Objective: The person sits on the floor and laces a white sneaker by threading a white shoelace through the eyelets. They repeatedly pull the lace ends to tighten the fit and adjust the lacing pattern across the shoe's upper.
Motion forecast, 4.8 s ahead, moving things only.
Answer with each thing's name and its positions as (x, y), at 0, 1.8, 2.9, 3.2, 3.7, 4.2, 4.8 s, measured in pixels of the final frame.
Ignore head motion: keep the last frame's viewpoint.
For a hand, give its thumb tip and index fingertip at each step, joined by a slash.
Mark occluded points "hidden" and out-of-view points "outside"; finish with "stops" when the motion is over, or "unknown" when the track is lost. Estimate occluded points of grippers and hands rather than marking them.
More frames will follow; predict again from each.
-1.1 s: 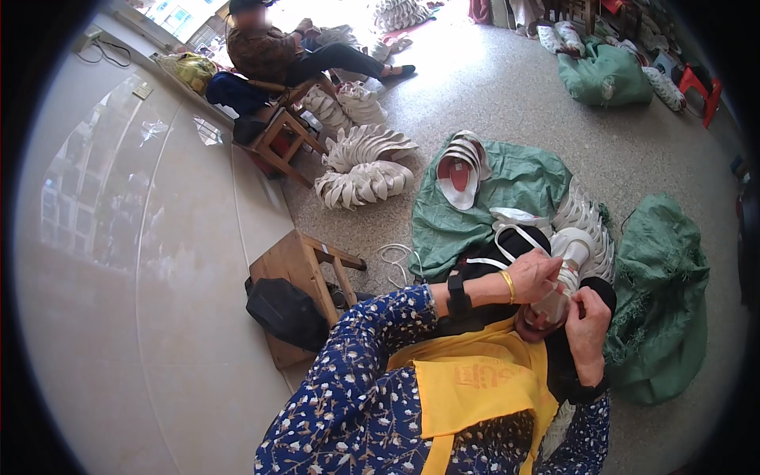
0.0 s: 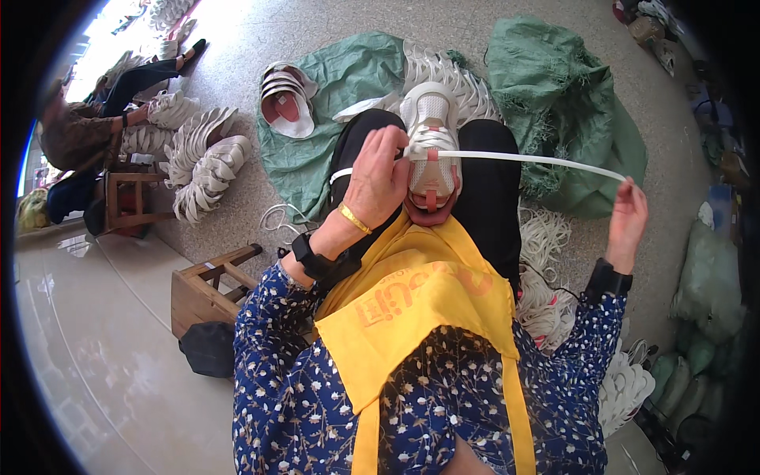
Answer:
white shoelace: (475, 154) (423, 150) (424, 157) (440, 155) (438, 136) stops
left hand: (396, 157)/(402, 145) (246, 160)/(240, 161) (253, 104)/(251, 106) (322, 144)/(319, 145) (404, 156)/(398, 157) (406, 158)/(397, 157) (409, 161)/(399, 157)
right hand: (634, 188)/(632, 183) (581, 179)/(576, 175) (562, 167)/(565, 178) (570, 153)/(563, 146) (473, 143)/(472, 142) (476, 156)/(474, 153) (473, 158)/(479, 156)

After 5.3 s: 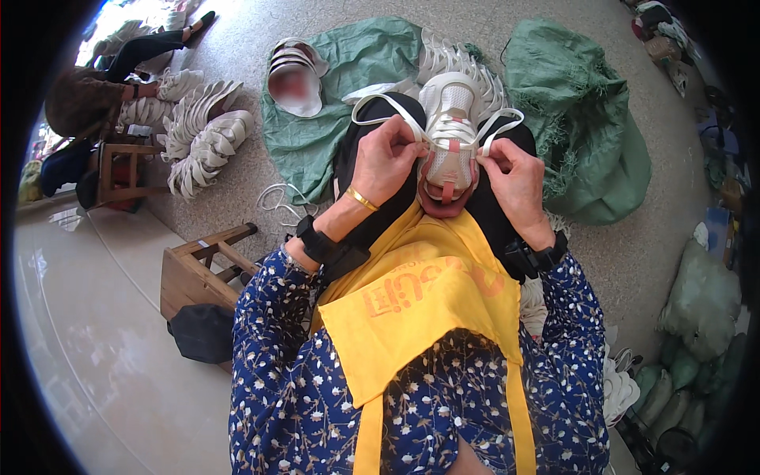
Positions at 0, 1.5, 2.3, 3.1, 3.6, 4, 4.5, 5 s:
white shoelace: (451, 131) (452, 131) (452, 130) (448, 125) (402, 108) (423, 118) (456, 143) (474, 155)
white and pink sneaker: (449, 146) (449, 146) (451, 146) (448, 141) (447, 122) (448, 118) (452, 145) (451, 145)
left hand: (416, 145)/(412, 144) (429, 162)/(421, 144) (428, 155)/(422, 144) stops
right hand: (482, 155)/(487, 153) (473, 167)/(485, 156) (481, 161)/(479, 159) (456, 169)/(460, 165) (440, 147)/(443, 142) (438, 150)/(440, 142) (504, 200)/(512, 204) (559, 206)/(564, 211)

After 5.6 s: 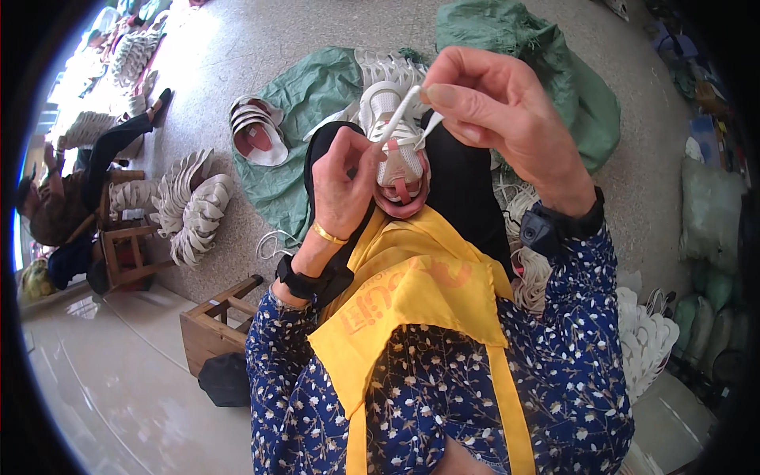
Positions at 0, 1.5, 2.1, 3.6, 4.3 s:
white shoelace: (398, 125) (397, 158) stops
left hand: (379, 150)/(371, 153) (284, 183)/(281, 199) (357, 163)/(353, 155) (352, 156)/(345, 152) (346, 155)/(345, 147)
right hand: (429, 88)/(433, 104) (523, 163)/(523, 172) (421, 145)/(429, 143) (431, 175)/(440, 163) (442, 146)/(460, 150)

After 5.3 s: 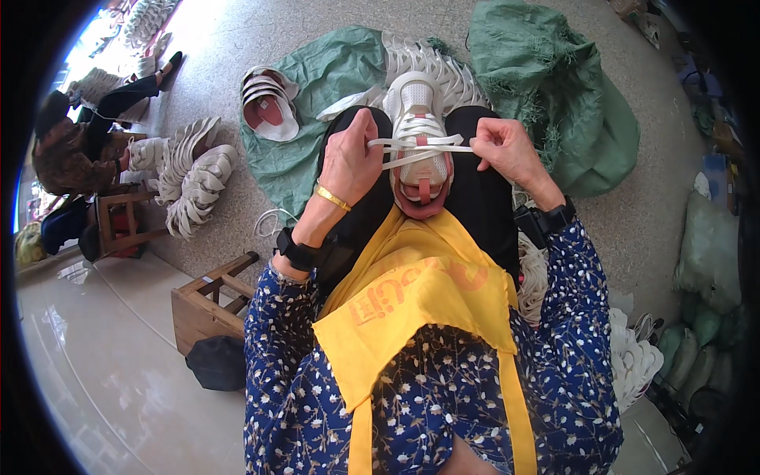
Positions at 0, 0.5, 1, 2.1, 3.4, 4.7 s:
left hand: (375, 138)/(370, 132) (386, 150)/(368, 138) (378, 168)/(374, 163) (370, 167)/(363, 167) (304, 177)/(300, 176) (381, 174)/(377, 175)
right hand: (471, 141)/(484, 150) (461, 141)/(465, 142) (462, 132)/(470, 137) (476, 167)/(483, 161) (548, 180)/(544, 173) (474, 155)/(469, 153)

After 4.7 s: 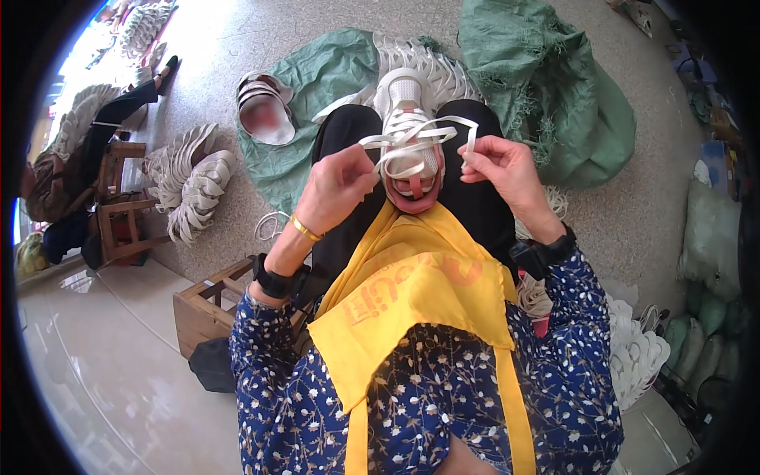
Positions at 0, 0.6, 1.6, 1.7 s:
left hand: (372, 173)/(368, 174) (371, 68)/(372, 74) (368, 164)/(360, 166) (369, 162)/(360, 166)
right hand: (466, 150)/(461, 149) (453, 151)/(455, 149) stops

